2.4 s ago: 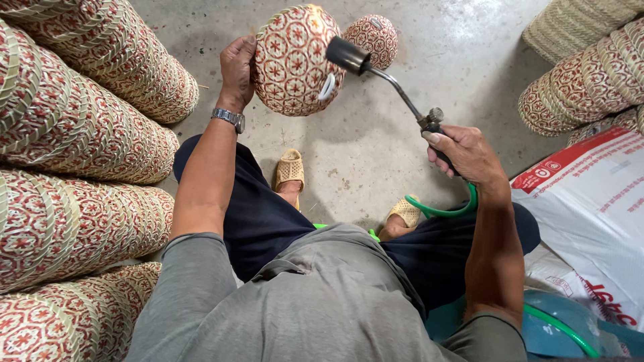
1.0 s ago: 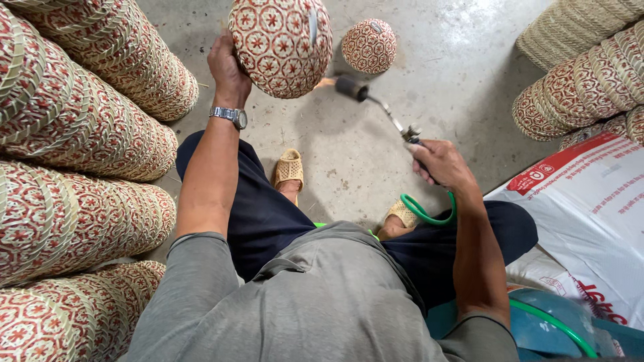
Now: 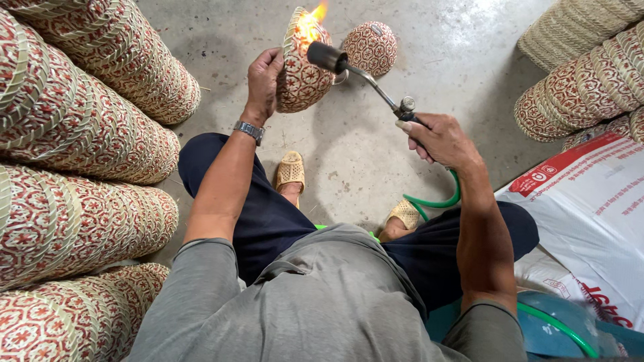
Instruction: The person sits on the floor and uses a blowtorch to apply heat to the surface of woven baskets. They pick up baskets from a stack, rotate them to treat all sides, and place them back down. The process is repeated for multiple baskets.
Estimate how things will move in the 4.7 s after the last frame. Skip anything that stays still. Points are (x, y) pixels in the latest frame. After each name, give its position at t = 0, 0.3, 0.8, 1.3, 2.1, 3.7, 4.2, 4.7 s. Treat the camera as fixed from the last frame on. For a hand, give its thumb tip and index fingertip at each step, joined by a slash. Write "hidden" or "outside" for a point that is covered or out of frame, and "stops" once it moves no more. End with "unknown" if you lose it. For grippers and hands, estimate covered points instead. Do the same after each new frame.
blowtorch with green hose: (377, 88) (371, 98) (369, 114) (397, 100) (392, 116) (430, 72) (397, 55) (425, 107)
red-patterned woven basket with loop handle: (304, 62) (297, 63) (282, 53) (292, 47) (292, 40) (308, 59) (151, 198) outside
left hand: (280, 53)/(287, 50) (263, 52)/(270, 45) (240, 52)/(247, 45) (245, 46)/(250, 28) (237, 37)/(245, 20) (279, 42)/(281, 36) unknown
right hand: (406, 123)/(407, 137) (400, 130)/(401, 143) (395, 147)/(402, 162) (421, 141)/(425, 163) (426, 151)/(426, 167) (442, 115)/(437, 128) (409, 94)/(408, 112) (415, 76)/(413, 101)

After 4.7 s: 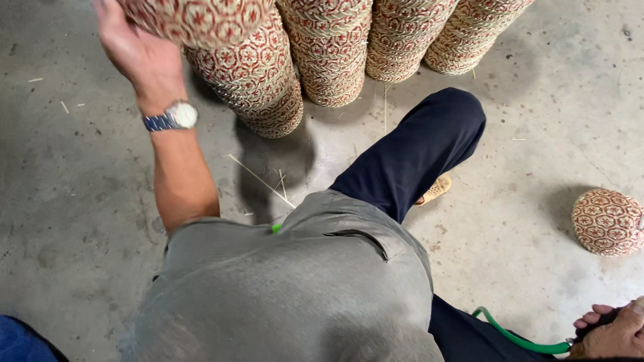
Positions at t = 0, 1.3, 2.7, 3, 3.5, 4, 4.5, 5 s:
blowtorch with green hose: (604, 322) (613, 318) outside outside outside outside outside (637, 250)
red-patterned woven basket with loop handle: (196, 18) (222, 21) hidden hidden hidden hidden (236, 11) (236, 11)
red-patterned woven basket with loop handle: (607, 221) (607, 221) (625, 201) (595, 195) (575, 182) (548, 201) outside outside
left hand: (109, 7)/outside (255, 30)/outside (586, 204)/(594, 197) (599, 208)/(607, 205) (575, 189)/(582, 190) (573, 181)/(562, 171) outside/(623, 89) (617, 64)/(591, 77)
right hand: (640, 301)/(601, 304) outside/(628, 306) outside outside outside outside (640, 350)/(611, 352) (595, 302)/(573, 309)

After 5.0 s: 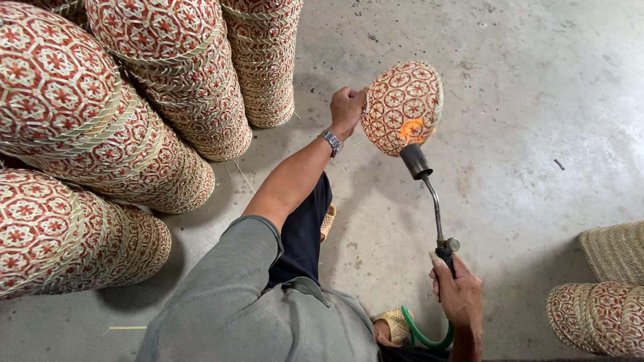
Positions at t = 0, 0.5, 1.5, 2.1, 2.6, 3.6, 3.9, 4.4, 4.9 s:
blowtorch with green hose: (437, 206) (445, 216) (456, 217) (476, 203) (473, 210) (450, 208) (450, 192) (507, 211) (510, 212)
red-patterned woven basket with loop handle: (402, 108) (385, 105) (384, 123) (382, 144) (389, 127) (394, 132) (399, 131) (437, 176) (415, 231)
left hand: (365, 92)/(358, 104) (347, 93)/(348, 99) (361, 100)/(359, 109) (367, 112)/(363, 121) (367, 107)/(374, 109) (373, 106)/(378, 109) (374, 117)/(380, 120) (402, 154)/(406, 159) (402, 182)/(403, 180)
right hand: (438, 255)/(433, 267) (432, 262)/(428, 276) (456, 271)/(454, 288) (471, 251)/(468, 270) (469, 254)/(468, 275) (449, 251)/(448, 266) (448, 243)/(446, 259) (470, 230)/(464, 238) (463, 242)/(475, 248)

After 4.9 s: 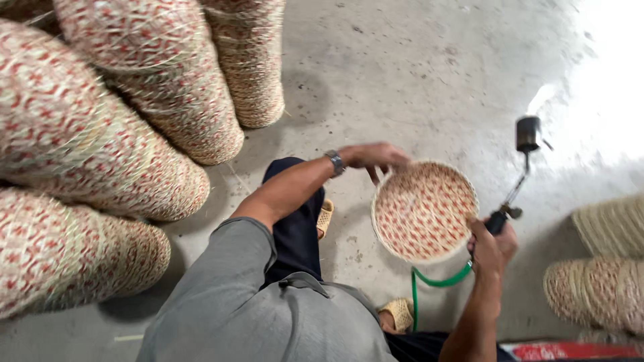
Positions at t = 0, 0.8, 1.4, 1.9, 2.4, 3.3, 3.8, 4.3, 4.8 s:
blowtorch with green hose: (518, 185) (444, 178) (447, 161) (457, 168) (450, 171) (481, 168) (476, 183) (495, 193) (495, 221)
red-patterned woven basket with loop handle: (425, 211) (440, 132) (436, 117) (434, 108) (430, 107) (441, 129) (434, 141) (419, 159) (385, 153)
left hand: (409, 162)/(409, 162) (396, 141)/(398, 135) (393, 132)/(392, 117) (394, 123)/(386, 97) (394, 121)/(385, 100) (403, 118)/(399, 118) (402, 121)/(398, 105) (395, 153)/(393, 140) (391, 160)/(384, 147)
right hand: (473, 218)/(485, 223) (440, 217)/(436, 237) (446, 200)/(445, 214) (451, 209)/(453, 226) (452, 207)/(451, 222) (461, 207)/(460, 223) (465, 218)/(470, 236) (486, 230)/(481, 243) (490, 255)/(484, 272)

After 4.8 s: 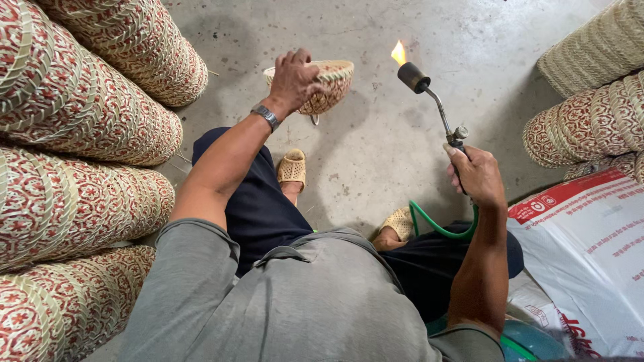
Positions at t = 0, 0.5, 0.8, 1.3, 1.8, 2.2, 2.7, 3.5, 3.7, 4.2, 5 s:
blowtorch with green hose: (441, 111) (411, 101) (416, 99) (400, 108) (389, 113) (418, 98) (419, 84) (381, 100) (404, 103) (427, 57) (367, 102)
red-patterned woven basket with loop handle: (314, 85) (312, 64) (311, 51) (307, 27) (295, 27) (310, 28) (312, 34) (295, 27) (304, 30) (320, 50) (306, 22)
left hand: (323, 91)/(311, 80) (289, 37)/(291, 46) (264, 21)/(272, 33) (249, 16)/(272, 9) (241, 16)/(261, 10) (251, 8)/(264, 16) (279, 19)/(288, 31) (245, 19)/(254, 14) (256, 16)/(264, 15) (279, 22)/(291, 29) (267, 20)/(274, 17)
right hand: (446, 147)/(446, 167) (426, 143)/(428, 166) (431, 143)/(430, 166) (419, 150)/(417, 171) (405, 152)/(406, 173) (435, 140)/(430, 159) (433, 124)/(432, 146) (411, 140)/(413, 160) (423, 136)/(423, 152) (449, 99)/(449, 123) (401, 134)/(404, 154)

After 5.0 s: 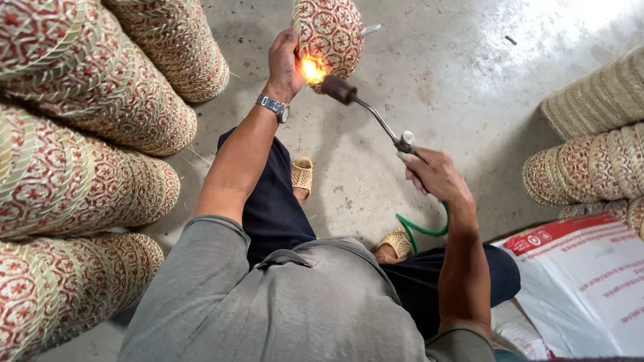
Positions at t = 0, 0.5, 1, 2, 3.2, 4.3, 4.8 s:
blowtorch with green hose: (379, 119) (435, 90) (423, 82) (427, 76) hidden (460, 111) (460, 119)
red-patterned woven basket with loop handle: (328, 38) outside outside outside outside hidden hidden
left hand: (290, 31)/(297, 29) (201, 28)/(189, 6) outside outside (204, 171)/(177, 158) unknown
right hand: (408, 153)/(410, 172) (441, 125)/(438, 144) (428, 111)/(432, 125) (431, 109)/(436, 123) unknown

